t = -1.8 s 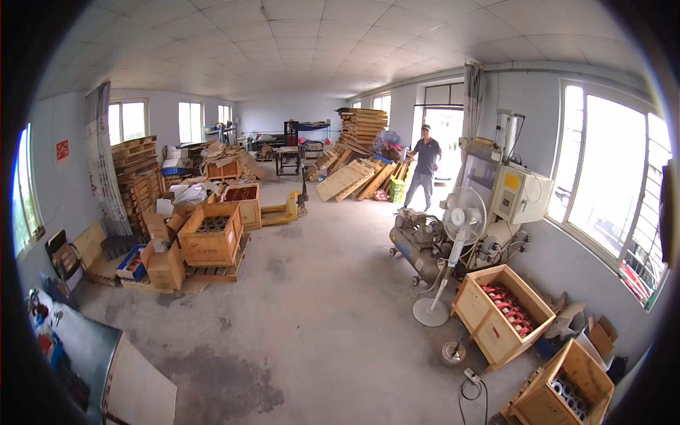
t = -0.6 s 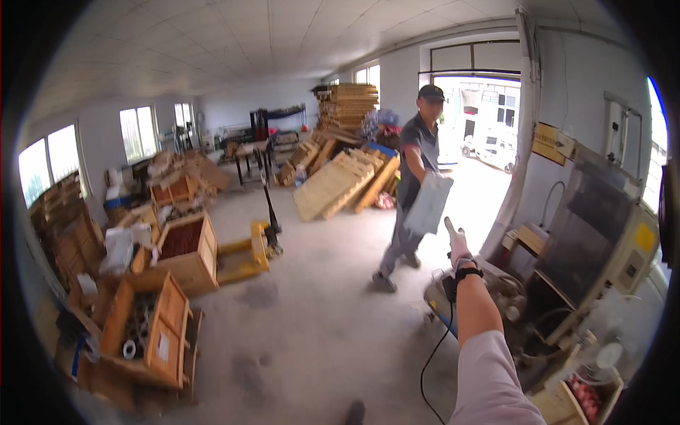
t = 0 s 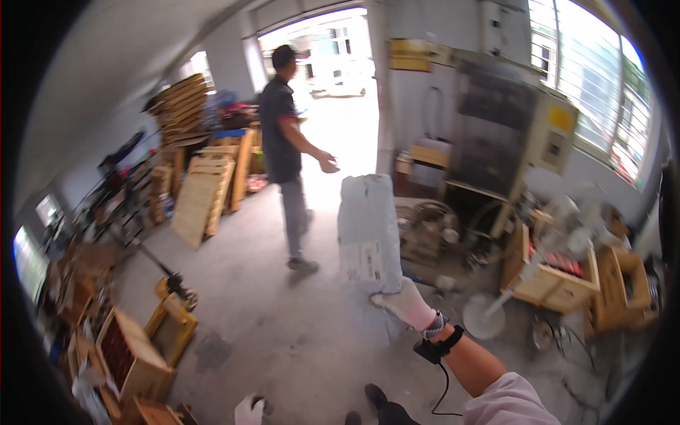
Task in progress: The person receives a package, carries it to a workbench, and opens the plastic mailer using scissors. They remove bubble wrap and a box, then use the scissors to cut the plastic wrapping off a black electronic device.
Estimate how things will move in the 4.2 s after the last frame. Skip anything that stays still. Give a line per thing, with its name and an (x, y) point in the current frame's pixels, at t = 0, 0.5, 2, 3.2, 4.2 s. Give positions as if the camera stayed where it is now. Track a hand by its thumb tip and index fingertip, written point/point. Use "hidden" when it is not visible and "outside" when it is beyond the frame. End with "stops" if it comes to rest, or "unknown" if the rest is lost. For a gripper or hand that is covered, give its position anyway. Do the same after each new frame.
left hand: (263, 405)/(262, 398) outside unknown
right hand: (373, 298)/(371, 284) outside unknown

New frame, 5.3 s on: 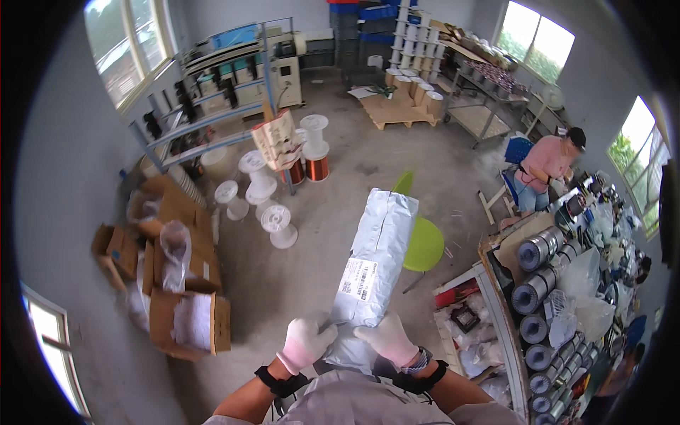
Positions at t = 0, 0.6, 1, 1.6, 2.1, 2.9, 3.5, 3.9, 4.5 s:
gray plastic mailer package: (374, 266) (384, 128) (407, 105) (445, 92) (478, 94) (516, 101) (535, 113) (550, 122) (563, 135)
left hand: (333, 329)/(329, 331) (353, 149)/(349, 152) (377, 106)/(373, 108) (423, 87)/(420, 89) (463, 86)/(459, 87) (515, 101)/(513, 102) (536, 114)/(533, 116) (547, 122)/(546, 123) (560, 131)/(560, 132)
right hand: (356, 329)/(357, 319) (367, 150)/(368, 152) (383, 116)/(388, 120) (430, 92)/(432, 97) (470, 93)/(470, 98) (513, 99)/(514, 101) (536, 113)/(534, 114) (550, 122)/(549, 122) (561, 131)/(559, 132)

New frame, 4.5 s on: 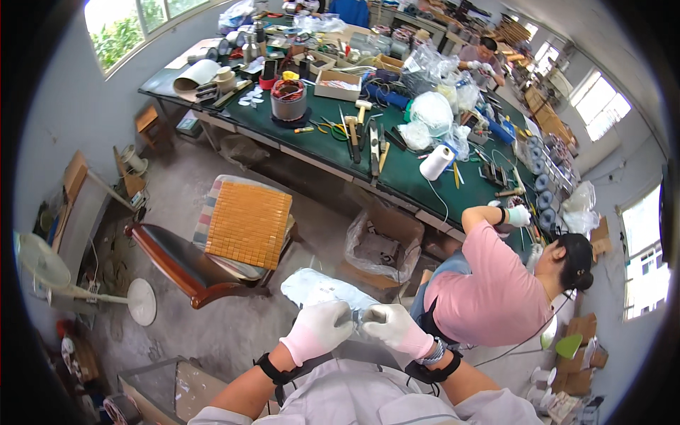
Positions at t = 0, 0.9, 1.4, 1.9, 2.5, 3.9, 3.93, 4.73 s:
gray plastic mailer package: (327, 294) (316, 283) (332, 278) (322, 287) (307, 273) (322, 229) (326, 224) (372, 142)
left hand: (351, 324)/(341, 322) (337, 310)/(331, 312) (348, 311)/(337, 312) (335, 310)/(330, 315) (336, 323)/(320, 317) (334, 255)/(325, 261) (335, 249)/(326, 256) (379, 190)/(371, 183)
right hand: (365, 325)/(366, 326) (351, 311)/(360, 311) (358, 312)/(365, 311) (355, 313)/(361, 311) (337, 314)/(347, 317) (372, 254)/(365, 244) (375, 249)/(368, 238) (394, 180)/(402, 169)

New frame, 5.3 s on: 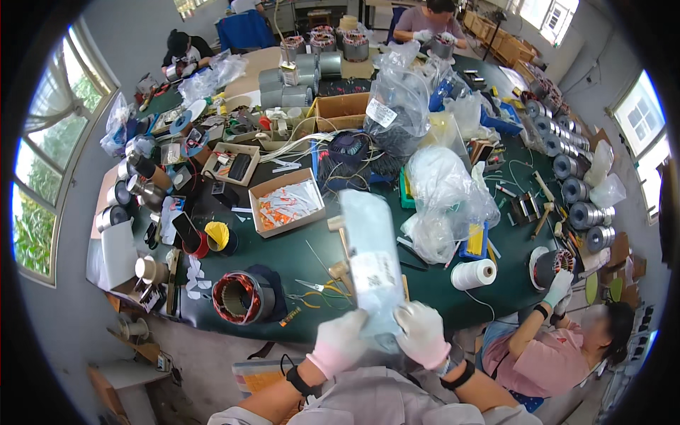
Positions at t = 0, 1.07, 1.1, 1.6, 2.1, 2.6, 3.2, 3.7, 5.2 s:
gray plastic mailer package: (373, 266) (304, 246) (305, 244) (290, 219) (325, 226) (344, 243) (352, 250) (356, 259) (359, 269)
scissors with green and yellow handles: (327, 289) (324, 289) (324, 288) (342, 272) (344, 316) (351, 327) (357, 325) (363, 329) (365, 348)
left hand: (369, 335)/(363, 321) (279, 281)/(279, 267) (279, 278)/(279, 264) (267, 238)/(269, 226) (301, 243)/(304, 233) (316, 265)/(319, 256) (340, 297)/(345, 289) (343, 309)/(347, 304) (351, 306)/(352, 300)
right hand: (396, 332)/(396, 315) (332, 297)/(330, 285) (333, 297)/(330, 285) (336, 287)/(342, 265) (325, 326)/(323, 307) (335, 328)/(332, 325) (352, 317)/(342, 317) (365, 314)/(354, 329) (356, 340)/(352, 339)

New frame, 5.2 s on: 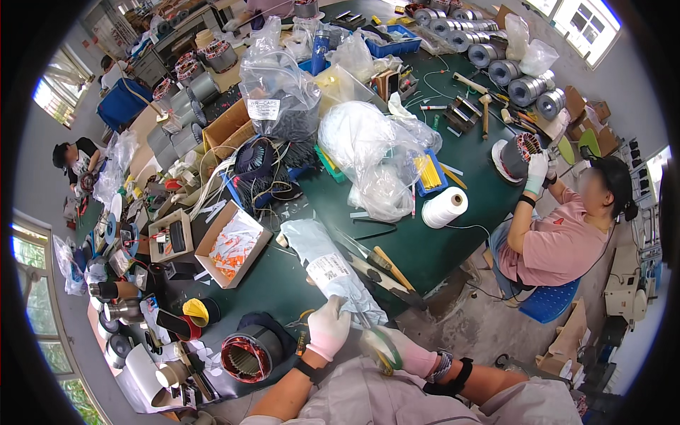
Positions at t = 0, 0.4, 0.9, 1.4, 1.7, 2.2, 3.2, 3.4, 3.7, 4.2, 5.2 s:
gray plastic mailer package: (330, 271) (331, 272) (330, 272) (325, 271) (324, 272) (315, 273) (290, 267) (289, 266) (303, 243) (312, 240) (306, 241)
scissors with green and yellow handles: (378, 344) (383, 347) (371, 333) (376, 335) (370, 328) (358, 320) (346, 314) (345, 313) (344, 310) (348, 309) (334, 300)
left hand: (344, 310)/(342, 303) (345, 310)/(343, 305) (350, 313)/(347, 312) (336, 309)/(332, 308) (342, 313)/(338, 308) (339, 321)/(335, 317) (324, 320)/(326, 317) (316, 320)/(320, 315) (313, 312)/(303, 301) (313, 281)/(291, 265) (312, 280)/(303, 277)
right hand: (366, 341)/(362, 341) (368, 341)/(368, 346) (360, 333)/(367, 339) (364, 338)/(371, 345) (361, 320)/(356, 331) (348, 315)/(346, 323) (343, 297)/(334, 303) (343, 297)/(333, 303) (338, 305)/(333, 313) (339, 304)/(339, 310) (334, 289)/(325, 301)

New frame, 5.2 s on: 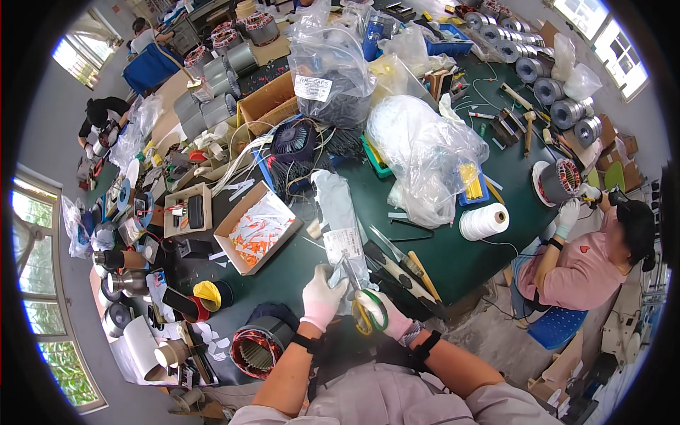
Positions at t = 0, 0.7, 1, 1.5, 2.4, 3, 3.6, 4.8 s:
scissors with green and yellow handles: (361, 302) (359, 298) (360, 292) (357, 288) (353, 271) (354, 261) (366, 273) (360, 271)
left hand: (342, 278)/(331, 273) (337, 267)/(334, 257) (333, 260)/(330, 256) (333, 264)/(329, 263) (332, 267)/(328, 267) (324, 264)/(319, 256) (322, 237)/(319, 235) (330, 241)/(326, 240)
right hand: (363, 291)/(351, 301) (355, 292)/(347, 294) (363, 281)/(347, 290) (354, 282)/(349, 288) (347, 260)/(345, 265) (345, 254)/(343, 261) (355, 267)/(353, 274) (351, 268)/(351, 271)

